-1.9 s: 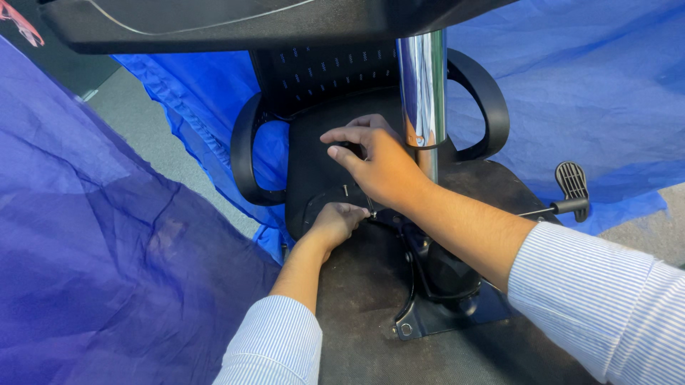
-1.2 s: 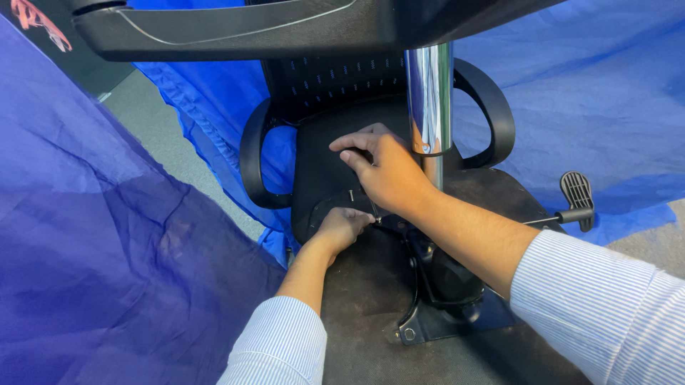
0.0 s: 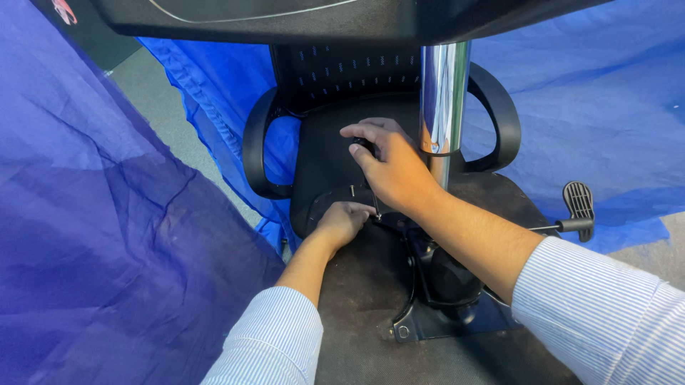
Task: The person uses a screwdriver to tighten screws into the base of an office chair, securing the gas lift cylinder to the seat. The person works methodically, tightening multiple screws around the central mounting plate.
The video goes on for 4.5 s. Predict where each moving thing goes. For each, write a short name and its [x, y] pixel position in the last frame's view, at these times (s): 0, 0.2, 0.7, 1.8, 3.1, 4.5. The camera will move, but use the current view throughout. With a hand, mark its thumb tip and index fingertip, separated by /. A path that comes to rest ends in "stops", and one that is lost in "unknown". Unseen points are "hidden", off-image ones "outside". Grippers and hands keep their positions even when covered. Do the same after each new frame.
left hand: [366, 216]/[376, 212] [365, 219]/[376, 214] [382, 224]/[379, 214] [375, 213]/[377, 213] [370, 206]/[376, 209] [347, 168]/[362, 186]

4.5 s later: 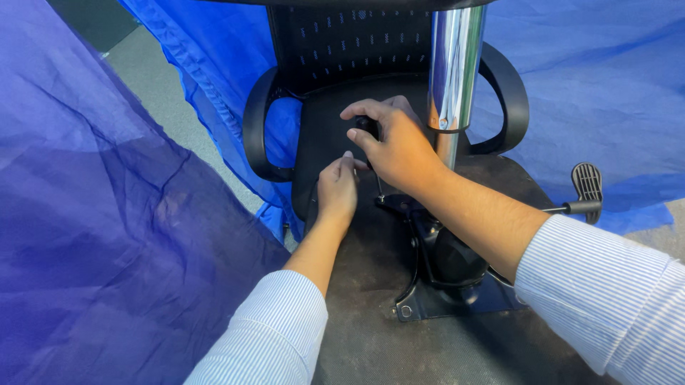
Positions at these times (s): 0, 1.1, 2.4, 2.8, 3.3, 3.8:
black-handled screwdriver: [370, 152] [369, 149] [366, 151] [365, 150] [365, 151] [365, 165]
left hand: [349, 152]/[365, 171] [404, 244]/[409, 246] [389, 241]/[397, 206] [417, 230]/[378, 194] [363, 208]/[348, 191] [371, 200]/[369, 171]
right hand: [349, 134]/[346, 113] [347, 130]/[351, 117] [350, 130]/[352, 116] [348, 132]/[350, 118] [347, 128]/[350, 116] [343, 140]/[350, 132]

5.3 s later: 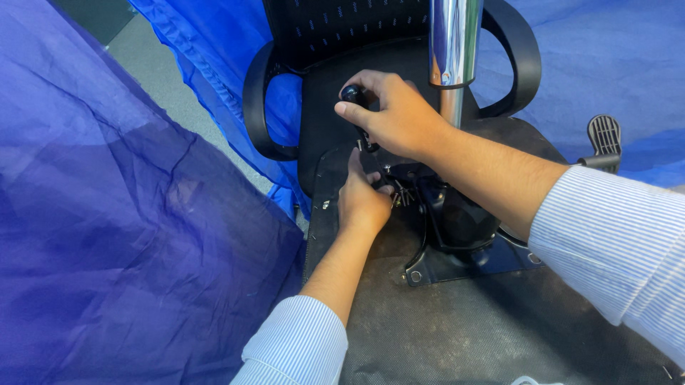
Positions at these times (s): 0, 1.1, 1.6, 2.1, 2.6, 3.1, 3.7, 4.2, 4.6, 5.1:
black-handled screwdriver: [365, 133] [366, 132] [368, 116] [359, 114] [357, 120] [355, 120] [360, 117] [360, 117] [368, 118] [373, 116]
left hand: [387, 193]/[352, 148] [394, 195]/[364, 156] [366, 180]/[371, 158] [352, 139]/[356, 115] [364, 115]/[336, 81] [361, 115]/[330, 83] [368, 115]/[339, 79] [368, 114]/[340, 78] [375, 119]/[362, 107] [374, 114]/[366, 106]
right hand: [338, 110]/[345, 97] [339, 110]/[345, 98] [349, 89]/[353, 75] [341, 87]/[347, 56] [350, 63]/[360, 29] [358, 59]/[356, 37] [353, 56]/[348, 41] [354, 61]/[350, 49] [350, 102]/[351, 74] [356, 92]/[356, 71]

